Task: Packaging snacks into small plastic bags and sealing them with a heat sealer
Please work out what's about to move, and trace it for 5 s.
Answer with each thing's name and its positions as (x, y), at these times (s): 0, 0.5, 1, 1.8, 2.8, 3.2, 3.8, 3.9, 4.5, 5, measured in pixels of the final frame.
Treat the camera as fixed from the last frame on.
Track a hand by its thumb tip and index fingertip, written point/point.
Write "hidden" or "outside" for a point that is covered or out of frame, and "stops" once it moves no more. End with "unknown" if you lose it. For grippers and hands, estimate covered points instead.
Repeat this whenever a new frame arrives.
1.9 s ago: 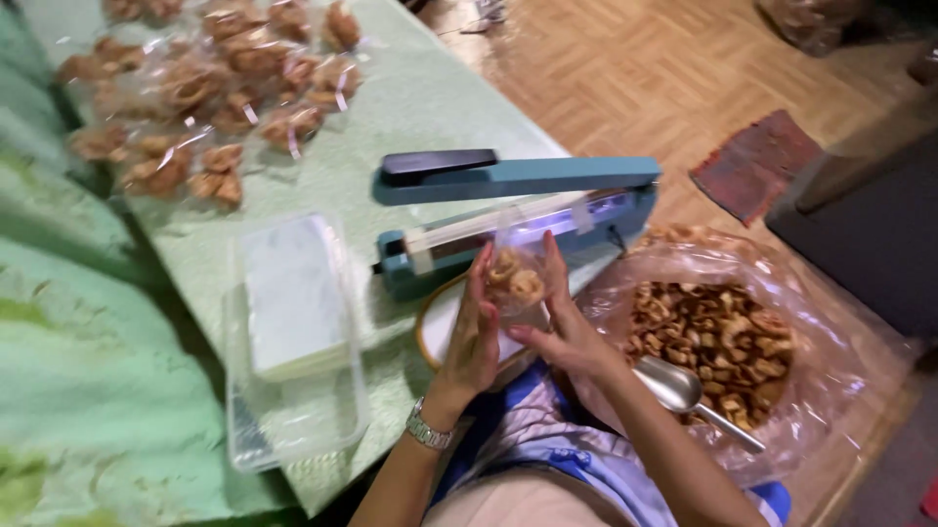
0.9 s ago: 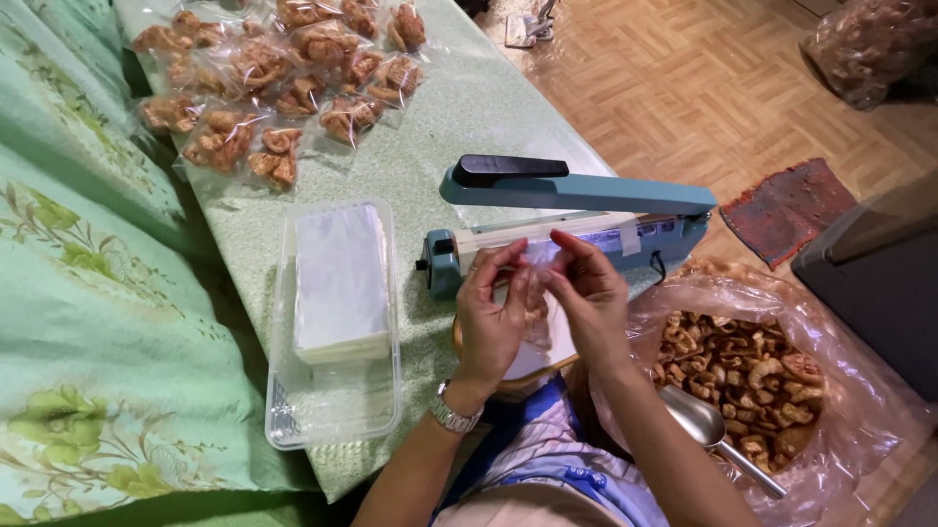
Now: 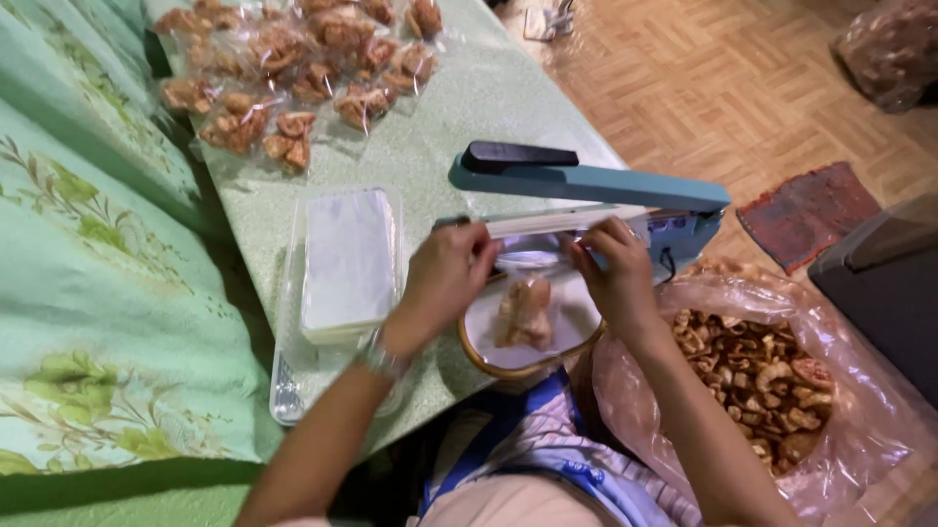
small clear snack bag: (525, 303) (522, 293) (528, 285) (523, 291) (516, 281) stops
teal heat sealer with black-handled lever: (589, 181) (589, 181) (589, 181) (589, 181) (589, 181) (569, 172) (568, 201) (567, 201) (568, 202) (573, 208)
left hand: (499, 250)/(483, 257) (549, 298)/(519, 227) (544, 290)/(529, 220) (509, 250)/(486, 252) (479, 228)/(498, 226) (488, 210)/(506, 217) (488, 220)/(492, 212) (491, 215)/(498, 205) (480, 189)/(480, 187) (472, 193)/(469, 200)
right hand: (566, 244)/(575, 251) (562, 241)/(561, 242) (576, 247)/(576, 248) (580, 257)/(584, 262) (546, 231)/(548, 231) (546, 63)/(540, 31) (470, 145)/(492, 105) (462, 148)/(485, 109) (463, 137)/(467, 112) (480, 134)/(468, 122)

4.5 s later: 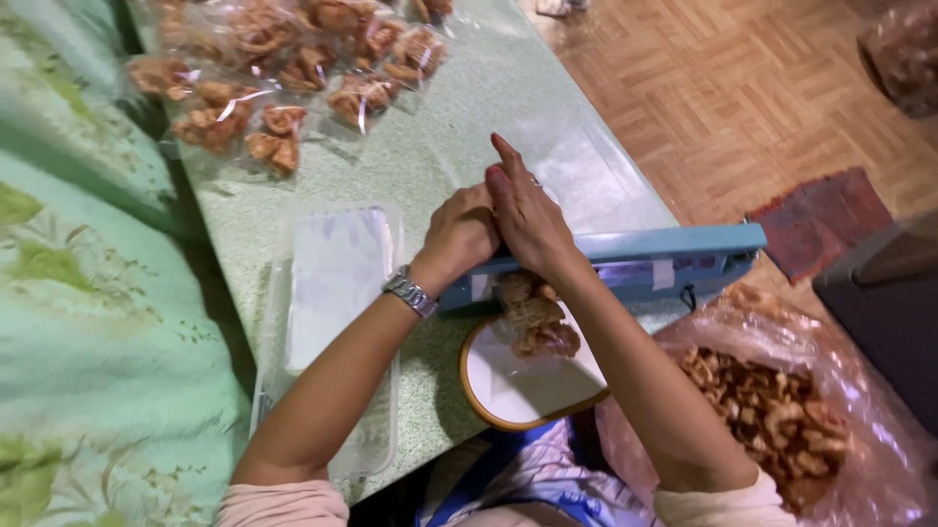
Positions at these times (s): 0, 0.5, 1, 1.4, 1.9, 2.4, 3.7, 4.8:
small clear snack bag: hidden hidden hidden hidden hidden hidden (342, 287) (633, 486)
teal heat sealer with black-handled lever: (604, 246) (606, 252) (598, 249) (600, 253) (603, 252) (613, 241) (617, 229) (617, 229)
metal scoop: (727, 504) (727, 504) (727, 504) (727, 504) (727, 504) (727, 504) hidden (692, 459)
left hand: (503, 218)/(501, 212) (493, 223)/(488, 226) (511, 209)/(489, 223) (518, 210)/(493, 225) (526, 209)/(499, 225) (605, 153)/(578, 124) (339, 364)/(334, 363) (648, 503)/(664, 497)
right hand: (493, 170)/(496, 134) (515, 171)/(496, 147) (529, 184)/(522, 153) (548, 336)/(558, 275) (541, 328)/(543, 283) (544, 369)/(546, 317) (371, 373)/(355, 337) (741, 458)/(748, 438)

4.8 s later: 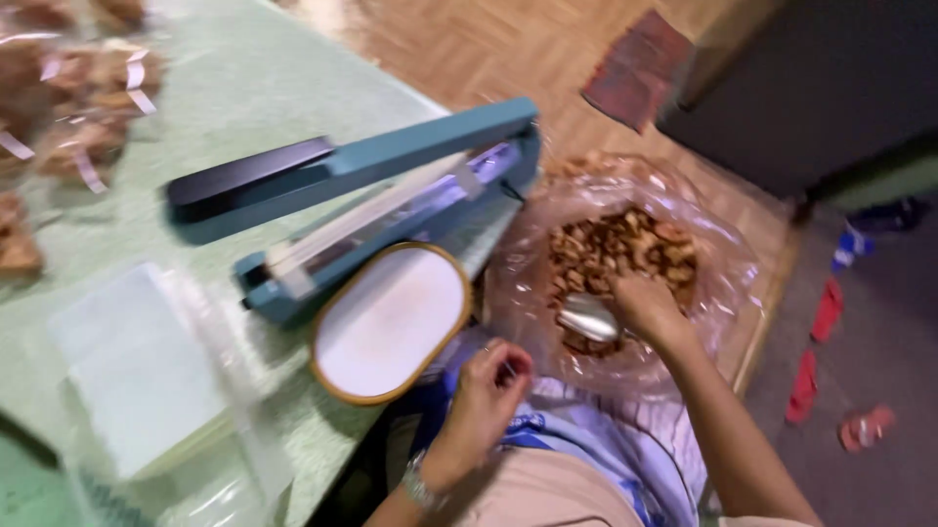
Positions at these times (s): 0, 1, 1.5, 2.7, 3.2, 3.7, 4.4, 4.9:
small clear snack bag: (509, 373) hidden hidden (597, 233) (586, 263) stops
metal scoop: (591, 316) (581, 286) (581, 308) (659, 317) (649, 290) (640, 289) (641, 294) (620, 274)
left hand: (528, 379)/(534, 367) (521, 338)/(523, 333) (510, 353)/(514, 353) (609, 270)/(606, 275) (604, 283)/(611, 271) (606, 277)/(611, 266) (595, 272)/(594, 270) (595, 267)/(594, 260)
right hand: (614, 294)/(615, 274) (606, 274)/(600, 268) (619, 305)/(609, 291) (711, 347)/(703, 328) (701, 322)/(698, 313) (687, 315)/(687, 307) (687, 317)/(683, 301) (677, 288)/(673, 291)

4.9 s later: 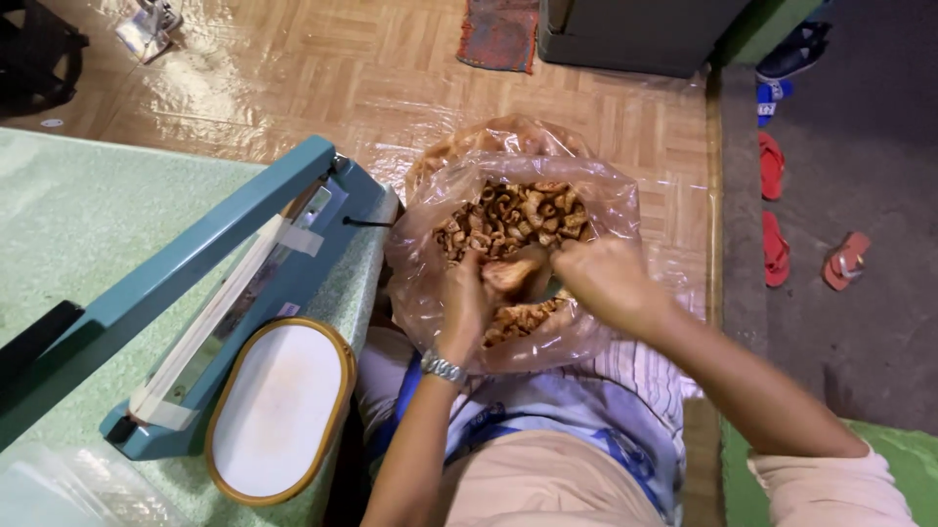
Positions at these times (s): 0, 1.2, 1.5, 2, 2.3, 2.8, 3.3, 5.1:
small clear snack bag: (481, 275) (485, 276) (499, 276) (500, 272) (487, 264) (494, 259) (500, 265) (508, 277)
metal scoop: (523, 274) (557, 263) (564, 265) (541, 250) (583, 251) (523, 294) stops
left hand: (493, 277)/(491, 269) (486, 267)/(484, 265) (496, 266)/(495, 263) (493, 262)/(491, 257) (462, 254)/(464, 248) (469, 252)/(469, 250) (485, 260)/(490, 257) (501, 282)/(510, 260)
right hand: (579, 272)/(576, 277) (614, 281)/(603, 259) (622, 272)/(615, 262) (588, 261)/(584, 272) (641, 254)/(606, 196) (524, 262)/(516, 250) (525, 273)/(527, 263) (552, 276)/(534, 250)

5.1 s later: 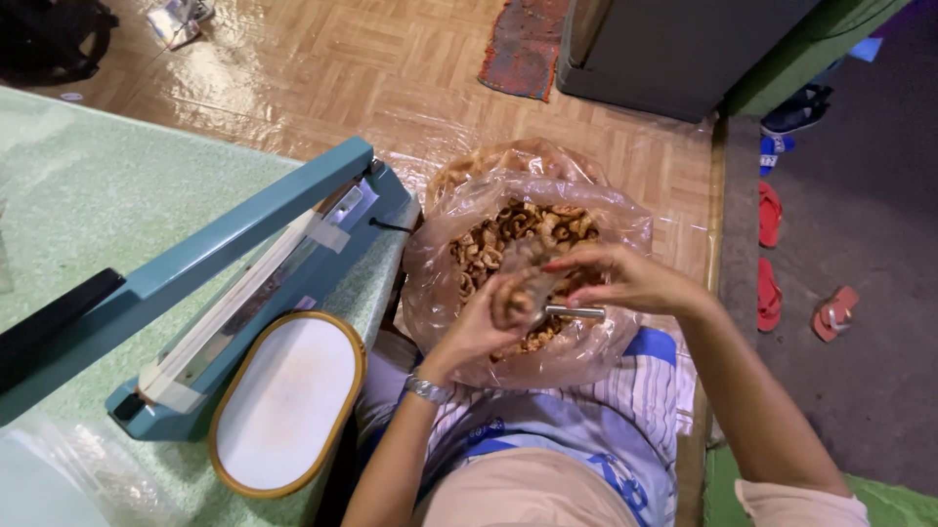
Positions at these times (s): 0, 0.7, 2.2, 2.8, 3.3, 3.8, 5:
small clear snack bag: (520, 293) (478, 284) (472, 293) (487, 289) (484, 293) (464, 292) (476, 291)
left hand: (511, 298)/(521, 277) (476, 303)/(491, 277) (503, 337)/(468, 289) (513, 332)/(487, 284) (513, 335)/(481, 280) (503, 336)/(465, 269) (472, 312)/(475, 262)
right hand: (566, 295)/(549, 268) (556, 253)/(566, 247) (552, 231)/(560, 221) (563, 247)/(567, 231) (561, 231)/(555, 215) (544, 243)/(549, 239) (555, 256)/(562, 211)

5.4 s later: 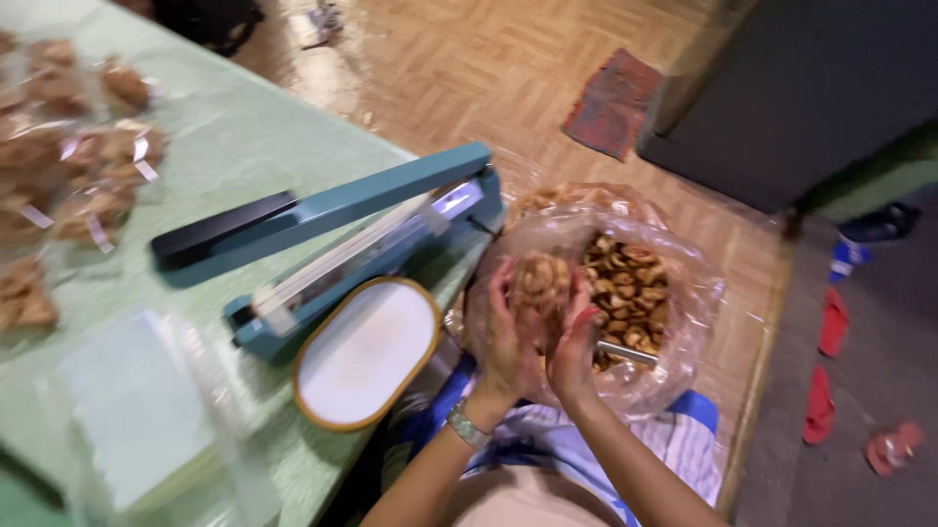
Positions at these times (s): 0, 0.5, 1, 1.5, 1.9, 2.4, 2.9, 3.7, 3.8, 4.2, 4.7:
small clear snack bag: (538, 285) (331, 340) (304, 368) (291, 379) (311, 404) (324, 338) (311, 332) (341, 317) (350, 315) stops
teal heat sealer with black-handled lever: (330, 209) (330, 209) (330, 209) (330, 209) (330, 209) (330, 209) (330, 209) (347, 235) (351, 233) (363, 232) (359, 234)
left hand: (523, 308)/(503, 260) (403, 360)/(312, 304) (301, 367)/(291, 317) (302, 346)/(297, 340) (283, 373)/(271, 380) (285, 295)/(263, 300) (272, 297)/(286, 281) (289, 270)/(303, 267) (292, 272)/(300, 270) (299, 249)/(306, 240) (249, 260)/(257, 256)
right hand: (580, 304)/(564, 256) (419, 318)/(365, 279) (398, 332)/(350, 314) (349, 325)/(336, 313) (399, 318)/(397, 322) (346, 275)/(348, 273) (349, 268)/(347, 263) (184, 222)/(197, 168) (188, 235)/(208, 183) (207, 251)/(220, 203) (171, 245)/(187, 209)

